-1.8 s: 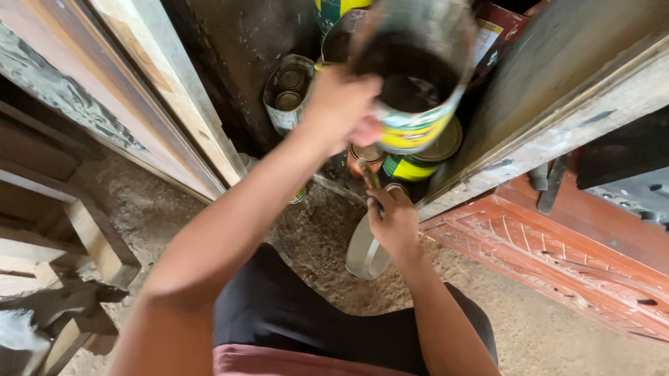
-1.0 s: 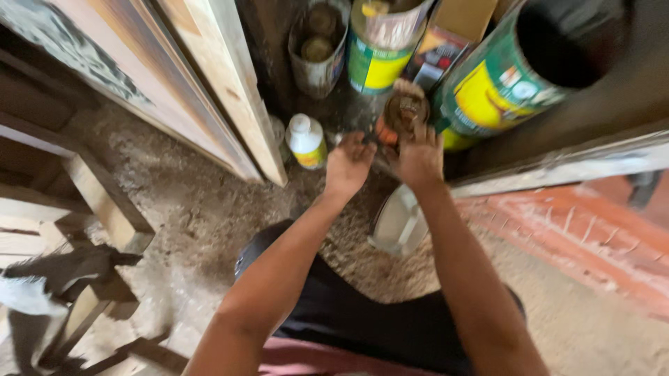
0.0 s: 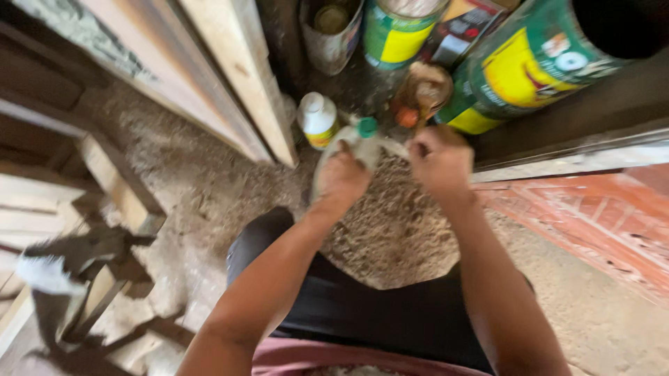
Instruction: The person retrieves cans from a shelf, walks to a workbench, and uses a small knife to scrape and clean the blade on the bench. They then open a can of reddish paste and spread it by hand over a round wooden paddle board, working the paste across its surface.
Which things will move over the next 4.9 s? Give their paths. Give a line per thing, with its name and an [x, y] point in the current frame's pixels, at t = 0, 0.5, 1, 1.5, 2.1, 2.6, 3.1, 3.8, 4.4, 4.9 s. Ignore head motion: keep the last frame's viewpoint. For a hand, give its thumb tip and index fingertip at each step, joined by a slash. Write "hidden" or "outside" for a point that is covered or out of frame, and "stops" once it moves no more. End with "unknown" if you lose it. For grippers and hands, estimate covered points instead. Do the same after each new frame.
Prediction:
white plastic jug with green cap: [347, 157] [343, 155] [343, 164] [364, 154] [364, 154] [364, 154] [364, 154] [364, 154] hidden hidden
small metal knife: hidden hidden hidden [662, 248] [490, 247] [499, 272] [548, 349] outside hidden hidden
left hand: [360, 154]/[338, 132] [447, 152]/[445, 123] [351, 155]/[343, 135] [393, 134]/[382, 90] [422, 207]/[435, 183] [439, 221]/[452, 198] [478, 228]/[488, 215] outside unknown
right hand: [405, 133]/[416, 133] [417, 160]/[437, 126] [644, 187]/outside [661, 296]/outside [493, 253]/[495, 249] [487, 283]/[507, 260] [551, 351]/[550, 338] outside unknown

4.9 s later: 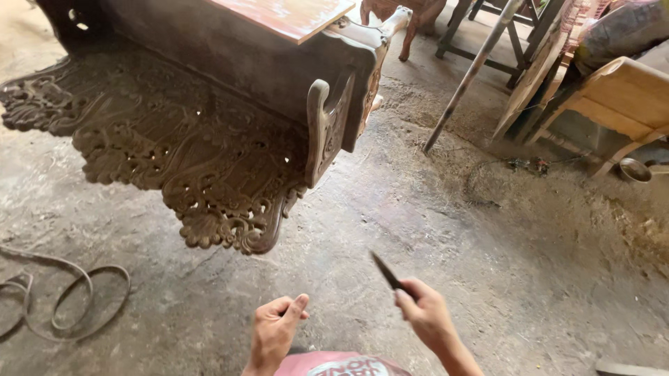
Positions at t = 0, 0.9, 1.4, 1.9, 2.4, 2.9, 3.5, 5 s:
small metal knife: [389, 276] [433, 185] [474, 70] outside outside outside outside outside
left hand: [303, 301]/[303, 316] [360, 136]/[363, 130] [408, 36]/[409, 31] outside outside outside outside outside
right hand: [399, 295]/[395, 290] [431, 196]/[430, 196] [474, 80]/[471, 81] outside outside outside outside outside

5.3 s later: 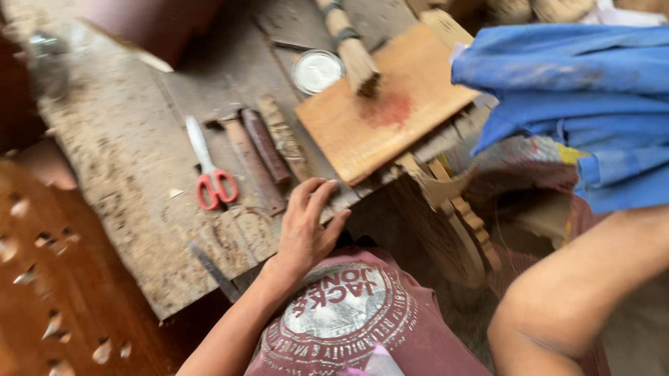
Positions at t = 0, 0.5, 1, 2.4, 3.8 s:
blue cloth: [570, 104] [568, 270] [476, 238] [478, 226] [478, 226]
teal-handled scraper: hidden [664, 319] [499, 217] [342, 79] hidden
small piece of maroon sandpaper: hidden hidden hidden [318, 96] [294, 73]
claw hammer with pale wrapped handle: [285, 141] [285, 141] [285, 141] [285, 141] [344, 144]
awl with dark brown handle: [264, 144] [264, 144] [264, 144] [264, 144] [260, 110]
left hand: [344, 213]/[331, 182] [356, 213]/[355, 184] [381, 235]/[386, 206] [250, 239]/[228, 229] [281, 119]/[261, 97]
right hand: [659, 117]/[650, 106] [641, 304]/[648, 291] [493, 215]/[503, 212] [321, 99]/[338, 102] [402, 157]/[404, 142]

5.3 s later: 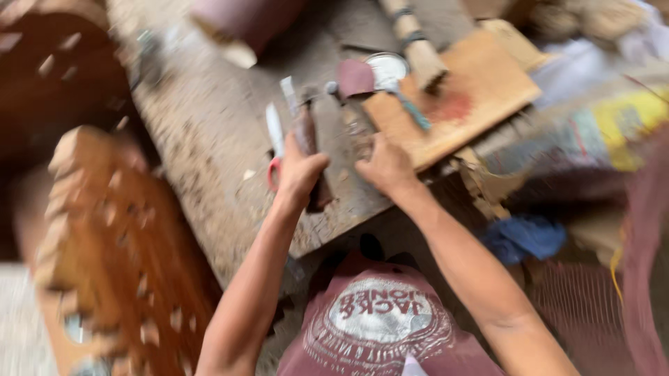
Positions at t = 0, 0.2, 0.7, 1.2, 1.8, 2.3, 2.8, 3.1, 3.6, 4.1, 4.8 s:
claw hammer with pale wrapped handle: [358, 131] [386, 154] outside outside outside outside outside outside outside outside outside
hammer with reddish-brown handle: [307, 134] [374, 138] outside outside outside outside outside outside outside outside outside
awl with dark brown handle: [303, 157] [341, 178] [473, 332] outside outside outside outside outside outside outside outside
left hand: [322, 158]/[304, 130] [362, 195]/[348, 145] [484, 375]/[506, 343] outside outside outside outside outside outside outside outside
right hand: [360, 159]/[373, 139] [372, 187]/[387, 169] [424, 374]/[521, 365] outside outside outside outside outside outside outside outside

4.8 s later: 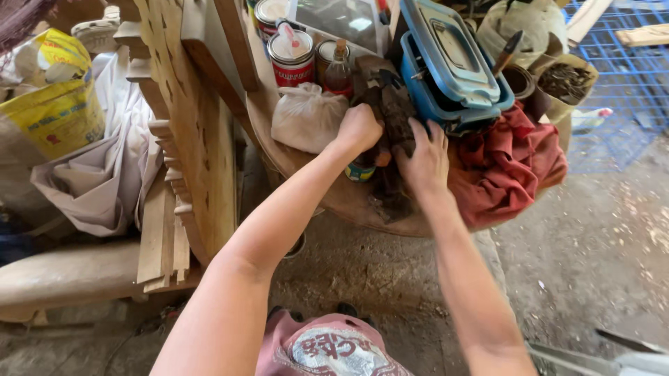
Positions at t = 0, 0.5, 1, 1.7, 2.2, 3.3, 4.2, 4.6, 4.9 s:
claw hammer with pale wrapped handle: [399, 117] [415, 123] [415, 123] [415, 123] [415, 123] [415, 123] [396, 97] [389, 106] hidden
hammer with reddish-brown handle: [374, 110] [383, 119] [400, 128] [400, 128] [400, 128] [400, 128] [400, 128] [400, 128] hidden
awl with dark brown handle: [378, 141] [362, 137] [359, 125] [436, 144] [468, 84] [465, 78] [465, 78] hidden hidden
blue plastic toolbox lid: [450, 50] [450, 50] [450, 50] [457, 60] hidden [476, 70] [476, 70] hidden hidden
left hand: [386, 117]/[376, 113] [373, 126]/[349, 110] [328, 127]/[317, 116] [460, 28]/[450, 53] unknown
right hand: [398, 148]/[416, 114] [377, 177]/[396, 153] [376, 165]/[382, 144] [440, 165]/[453, 142] [456, 99]/[480, 79] [382, 164]/[381, 131] [400, 129]/[411, 116] [353, 213]/[360, 194] [227, 374]/[195, 339]

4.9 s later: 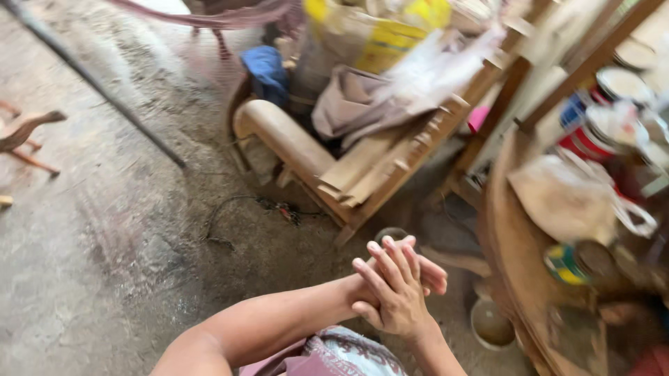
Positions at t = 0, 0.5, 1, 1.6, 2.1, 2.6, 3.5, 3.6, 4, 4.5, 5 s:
left hand: [409, 243]/[436, 265] [117, 223]/[129, 226] [32, 190]/[41, 198] outside outside outside outside outside outside outside outside
right hand: [351, 303]/[359, 259] [211, 205]/[209, 200] [84, 166]/[84, 163] outside outside outside outside outside outside outside outside

